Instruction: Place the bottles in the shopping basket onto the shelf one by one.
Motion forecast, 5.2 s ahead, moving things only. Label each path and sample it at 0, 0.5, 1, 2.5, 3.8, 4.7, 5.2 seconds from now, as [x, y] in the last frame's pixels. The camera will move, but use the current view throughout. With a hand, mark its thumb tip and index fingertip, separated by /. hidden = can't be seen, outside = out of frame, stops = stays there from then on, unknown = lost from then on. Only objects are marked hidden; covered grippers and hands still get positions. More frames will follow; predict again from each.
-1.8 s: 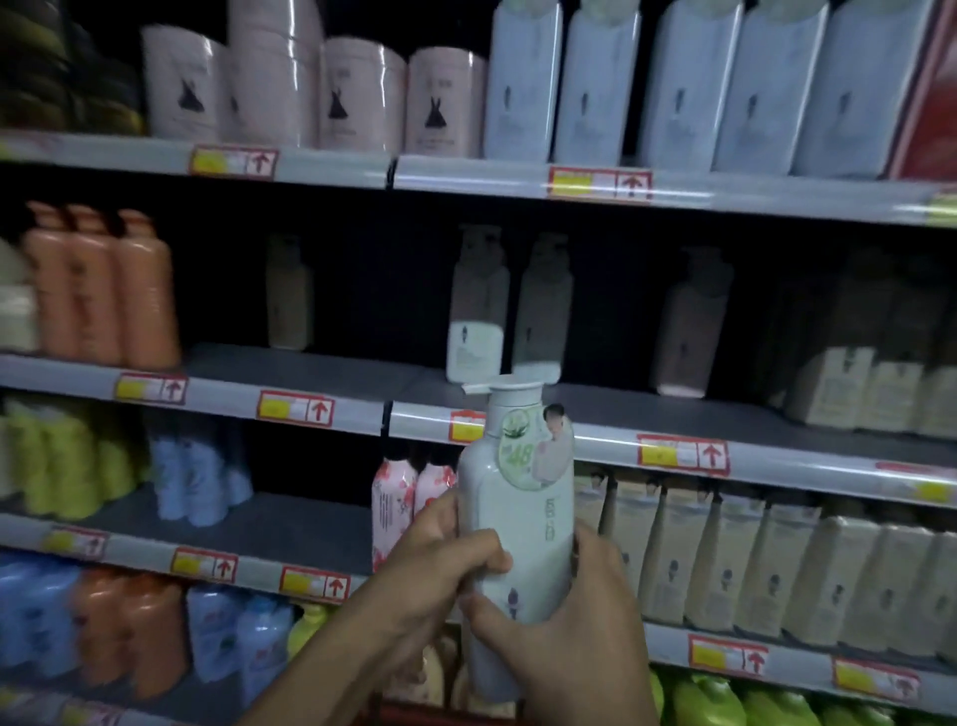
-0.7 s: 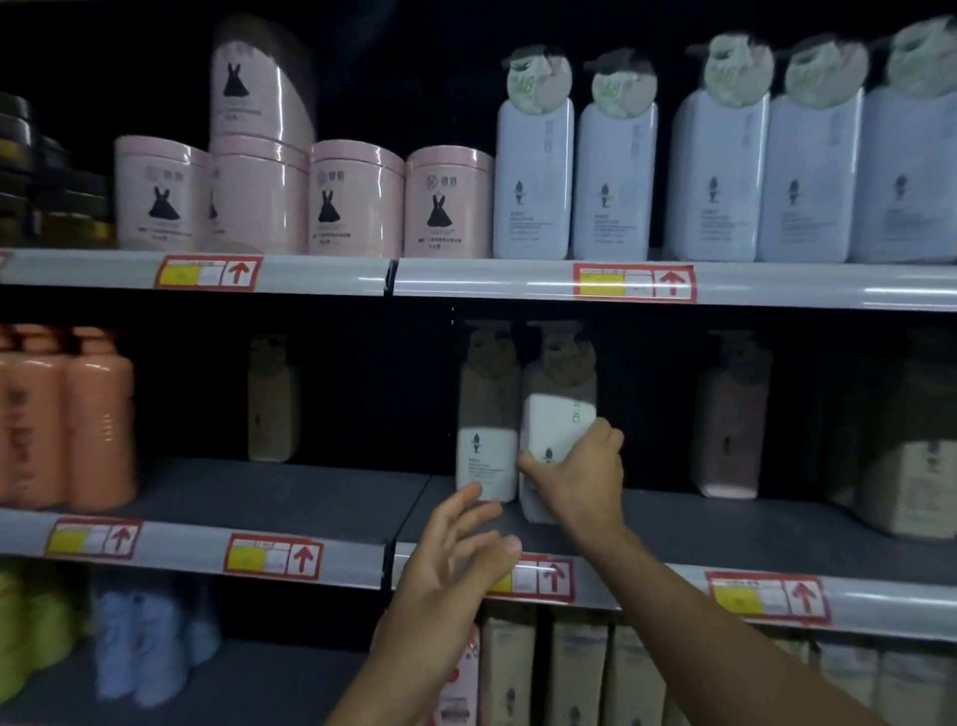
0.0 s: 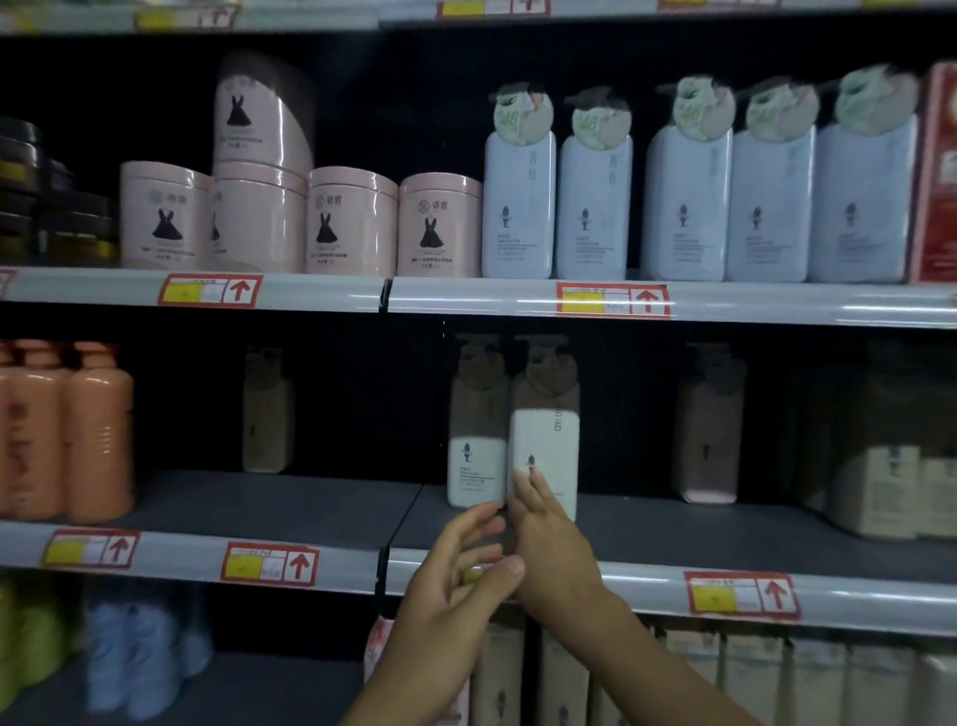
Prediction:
pale green pump bottle: hidden hidden hidden outside outside [499, 438] [479, 433]
left hand: [517, 568]/[501, 505] [483, 584]/[477, 524] [503, 588]/[489, 536] outside outside [455, 514]/[444, 473] [454, 493]/[440, 455]
right hand: [497, 538]/[504, 475] [529, 513]/[536, 488] [525, 512]/[543, 492] outside outside [475, 503]/[502, 464] [463, 464]/[486, 440]

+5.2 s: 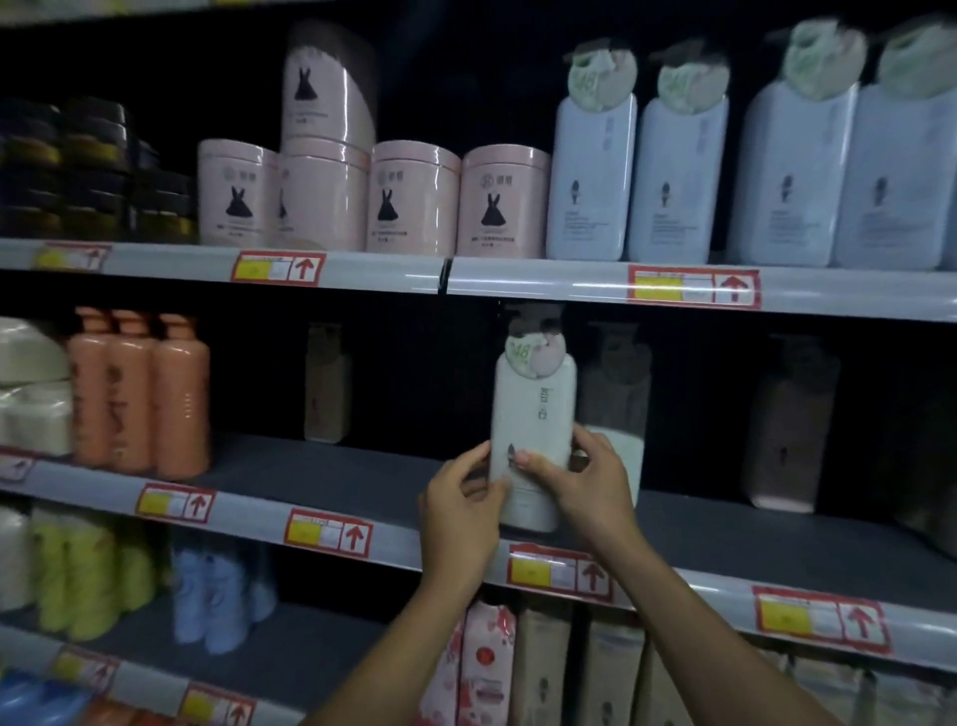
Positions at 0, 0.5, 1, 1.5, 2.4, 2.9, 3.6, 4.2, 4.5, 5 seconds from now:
left hand: [506, 480]/[494, 441] [534, 499]/[514, 455] [514, 492]/[489, 452] outside/[511, 720] outside outside outside outside outside outside/[940, 655]
right hand: [517, 452]/[541, 428] [535, 490]/[560, 484] [560, 476]/[585, 460] outside outside outside outside outside outside outside

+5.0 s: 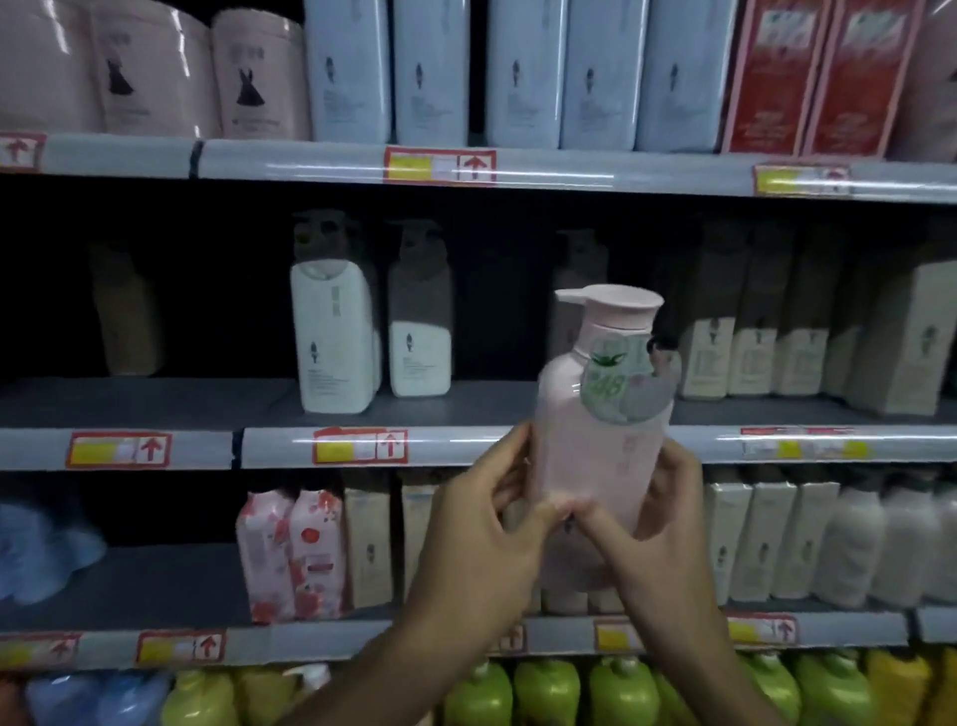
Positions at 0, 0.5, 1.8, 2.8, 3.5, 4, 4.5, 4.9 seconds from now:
pink pump bottle: [598, 437] [604, 297] [604, 304] hidden hidden hidden [597, 307] [597, 307]
pink pump bottle: outside outside outside outside outside outside outside [541, 540]
left hand: [572, 493]/[555, 414] [579, 339]/[566, 294] [604, 371]/[585, 323] outside outside outside/[398, 718] [503, 613]/[489, 527] [526, 519]/[516, 476]
right hand: [565, 503]/[630, 439] [595, 351]/[624, 306] [615, 349]/[630, 331] outside outside [454, 628]/[473, 684] [502, 671]/[508, 589] [542, 535]/[546, 488]

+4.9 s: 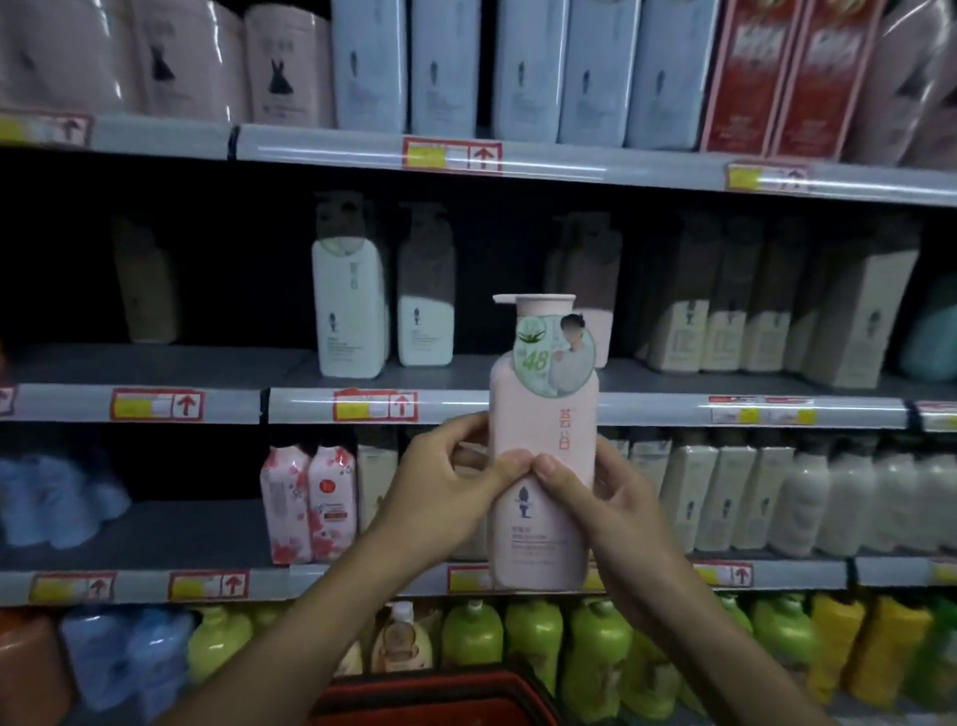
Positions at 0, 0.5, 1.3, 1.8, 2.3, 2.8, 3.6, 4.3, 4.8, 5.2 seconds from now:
pink pump bottle: [541, 446] [526, 286] [521, 296] stops
left hand: [525, 453]/[517, 421] [514, 301]/[501, 274] [506, 350]/[496, 336] [461, 416]/[473, 384] [434, 427]/[448, 407] [476, 369]/[464, 319] [503, 368]/[517, 359] [497, 363]/[501, 333] [493, 359]/[499, 344] [500, 353]/[496, 334]
right hand: [538, 464]/[541, 432] [523, 305]/[530, 283] [521, 341]/[542, 335] [506, 368]/[502, 357] [495, 362]/[504, 362] [504, 354]/[508, 370] [507, 376]/[499, 362] [492, 384]/[491, 344] [497, 373]/[498, 348] [497, 368]/[500, 347]

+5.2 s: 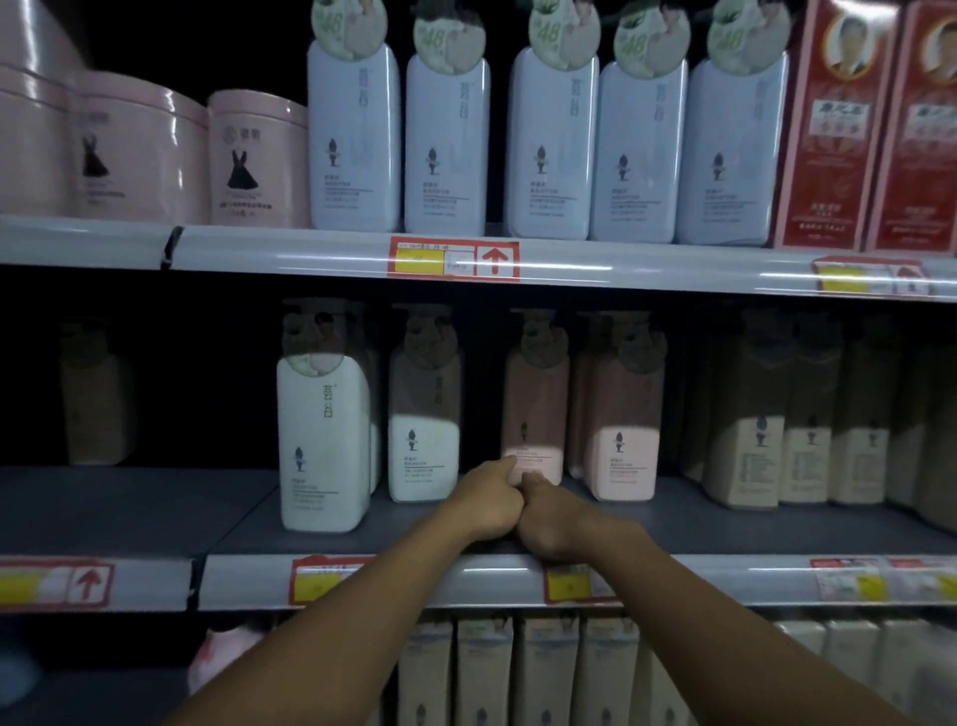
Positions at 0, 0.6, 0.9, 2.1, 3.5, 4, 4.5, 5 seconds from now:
pink pump bottle: [534, 400] [537, 353] stops
pink pump bottle: hidden hidden outside outside outside [556, 521] [558, 423] [550, 417]
left hand: [517, 489]/[512, 456] [468, 588]/[462, 522] outside outside outside/[361, 711] [534, 567]/[491, 485] [538, 450]/[516, 402] [520, 471]/[509, 415]
right hand: [514, 507]/[517, 471] [487, 595]/[491, 569] outside outside outside [555, 582]/[590, 513] [561, 452]/[588, 408] [564, 442]/[578, 418]

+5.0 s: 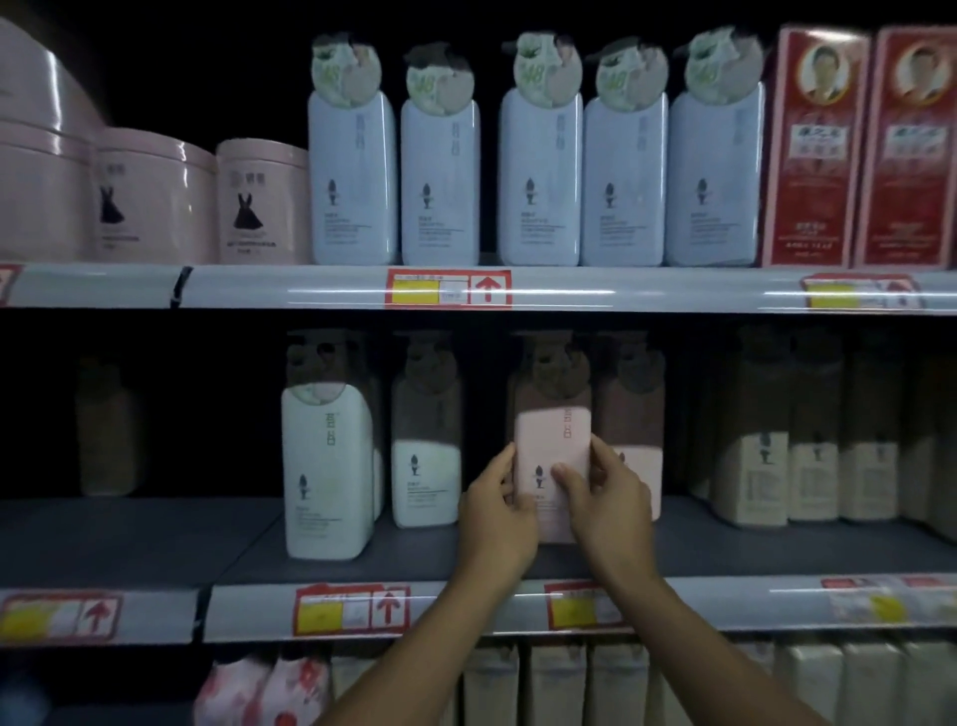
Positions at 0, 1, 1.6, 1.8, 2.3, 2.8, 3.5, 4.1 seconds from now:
pink pump bottle: outside outside outside outside outside outside outside [558, 508]
left hand: [521, 495]/[510, 439] [487, 543]/[508, 498] [445, 638]/[456, 573] outside outside outside outside [539, 573]/[505, 497]
right hand: [564, 464]/[578, 439] [544, 549]/[533, 531] [468, 658]/[473, 594] outside outside outside outside [537, 583]/[573, 507]

